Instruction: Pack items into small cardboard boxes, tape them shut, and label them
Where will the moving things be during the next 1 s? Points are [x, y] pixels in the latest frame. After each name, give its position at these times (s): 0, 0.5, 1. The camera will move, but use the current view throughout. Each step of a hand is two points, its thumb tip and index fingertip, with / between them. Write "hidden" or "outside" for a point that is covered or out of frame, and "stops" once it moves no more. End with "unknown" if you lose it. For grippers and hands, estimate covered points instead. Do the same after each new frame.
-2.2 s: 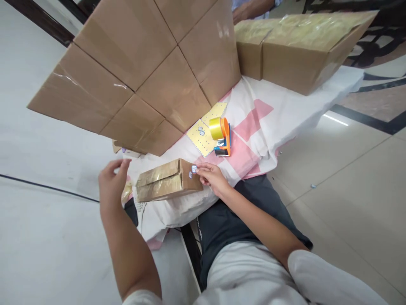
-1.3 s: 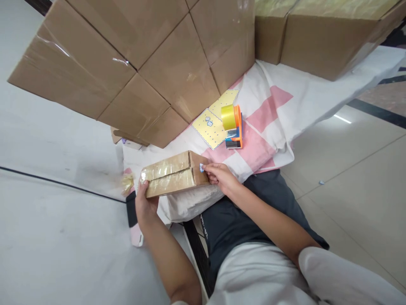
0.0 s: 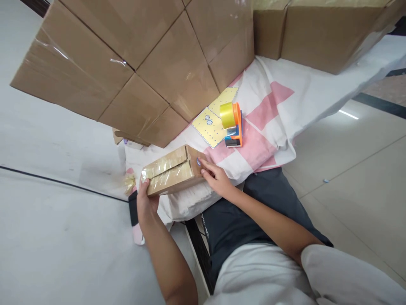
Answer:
taped cardboard box with label: [173, 170] [173, 171] [175, 180]
small blue and white label: [199, 162] [199, 161] [201, 171]
right hand: [201, 171]/[197, 158] [204, 173]/[197, 164] [200, 195]/[202, 154]

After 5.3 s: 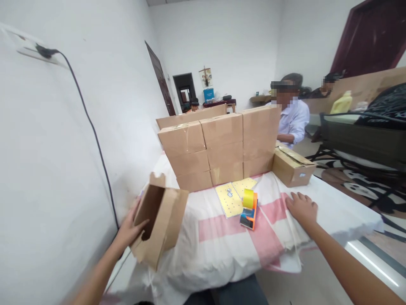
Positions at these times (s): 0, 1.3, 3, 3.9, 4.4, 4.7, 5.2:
small cardboard box: [160, 222] [189, 228] [198, 240] [198, 236] [195, 229] [194, 225] [194, 225]
purple packet: hidden hidden [186, 203] [181, 191] [181, 219] [189, 219] [186, 222]
left hand: [146, 218]/[141, 201] [180, 217]/[187, 199] [182, 215]/[184, 214] [183, 214]/[185, 212] unknown
right hand: [289, 199]/[290, 196] [290, 198]/[290, 198] [183, 207]/[180, 197] [184, 197]/[182, 186] [194, 221]/[182, 203] [199, 225]/[184, 209] [193, 226]/[185, 216]

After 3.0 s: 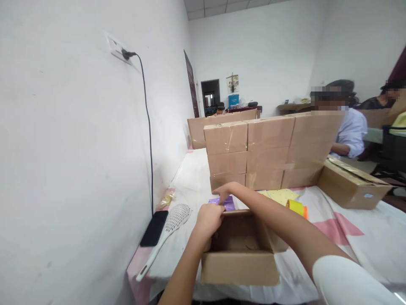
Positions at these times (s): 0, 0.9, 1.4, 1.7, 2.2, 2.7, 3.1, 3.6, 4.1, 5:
small cardboard box: [240, 246] [238, 242] [235, 234] [233, 229] stops
purple packet: [223, 203] [220, 190] [238, 217] [237, 220] [230, 223] [236, 223] [236, 223] [236, 223] [236, 223] hidden
right hand: [219, 207]/[213, 197] [222, 197]/[218, 185] [248, 224]/[231, 202] [244, 229]/[227, 209] [235, 229]/[225, 217] [267, 209]/[267, 203] [249, 224]/[243, 219] [251, 223]/[249, 208] [259, 245]/[255, 218] [252, 218]/[252, 203]

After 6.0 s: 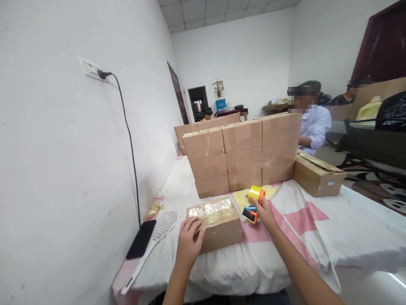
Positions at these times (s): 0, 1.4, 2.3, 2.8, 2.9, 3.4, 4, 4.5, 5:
left hand: [202, 228]/[203, 223] [202, 228]/[203, 221] [198, 228]/[201, 222] [198, 228]/[202, 222] [198, 228]/[201, 222] [195, 223]/[200, 220] [207, 234]/[211, 227] [255, 223]/[250, 219] [254, 221]/[255, 227]

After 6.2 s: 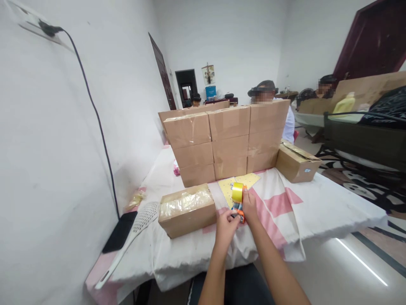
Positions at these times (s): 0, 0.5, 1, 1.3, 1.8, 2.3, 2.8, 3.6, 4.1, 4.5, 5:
orange and blue tape dispenser with yellow tape: [238, 202] [238, 203] [236, 200] [236, 201] [237, 200] [238, 200] [237, 203] [239, 205] [247, 208] [256, 209] [261, 213]
left hand: [242, 216]/[240, 215] [239, 213]/[236, 223] [235, 220]/[230, 226] [236, 224]/[228, 226] [237, 216]/[228, 220] [237, 215]/[230, 220] [234, 226]/[228, 239] [235, 234]/[233, 246] [249, 242]/[248, 252] [250, 244]/[250, 255] [264, 253]/[266, 256]
right hand: [244, 189]/[241, 198] [245, 189]/[242, 198] [243, 189]/[242, 199] [242, 189]/[241, 199] [243, 188]/[242, 199] [244, 188]/[241, 198] [244, 188]/[243, 200] [231, 194]/[243, 193] [240, 198]/[250, 194] [246, 198]/[261, 196] [250, 194]/[257, 194]

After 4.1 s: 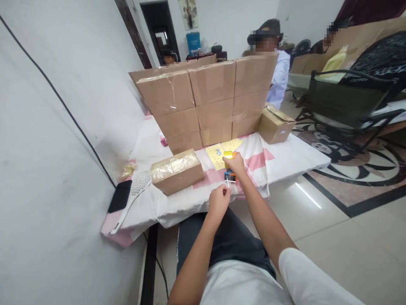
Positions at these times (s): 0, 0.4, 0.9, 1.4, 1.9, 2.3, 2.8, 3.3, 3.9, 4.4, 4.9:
orange and blue tape dispenser with yellow tape: [230, 166] [237, 166] [241, 169] [232, 167] [230, 168] [235, 173] [233, 165] [228, 169] [226, 170] stops
left hand: [229, 189]/[228, 195] [230, 190]/[230, 197] [240, 194]/[241, 196] [236, 192]/[237, 194] [236, 193]/[238, 195] [237, 195]/[236, 199] [230, 190]/[227, 197] [228, 190]/[227, 197] [230, 194]/[228, 201] [229, 207]/[225, 213] [229, 213]/[225, 220]
right hand: [225, 159]/[233, 155] [230, 158]/[242, 155] [233, 155]/[239, 154] [237, 154]/[236, 157] [225, 157]/[225, 153] [240, 166]/[239, 157] [240, 152]/[245, 148] [232, 157]/[233, 155] [220, 156]/[222, 158] [220, 162]/[223, 161] [218, 159]/[222, 160]

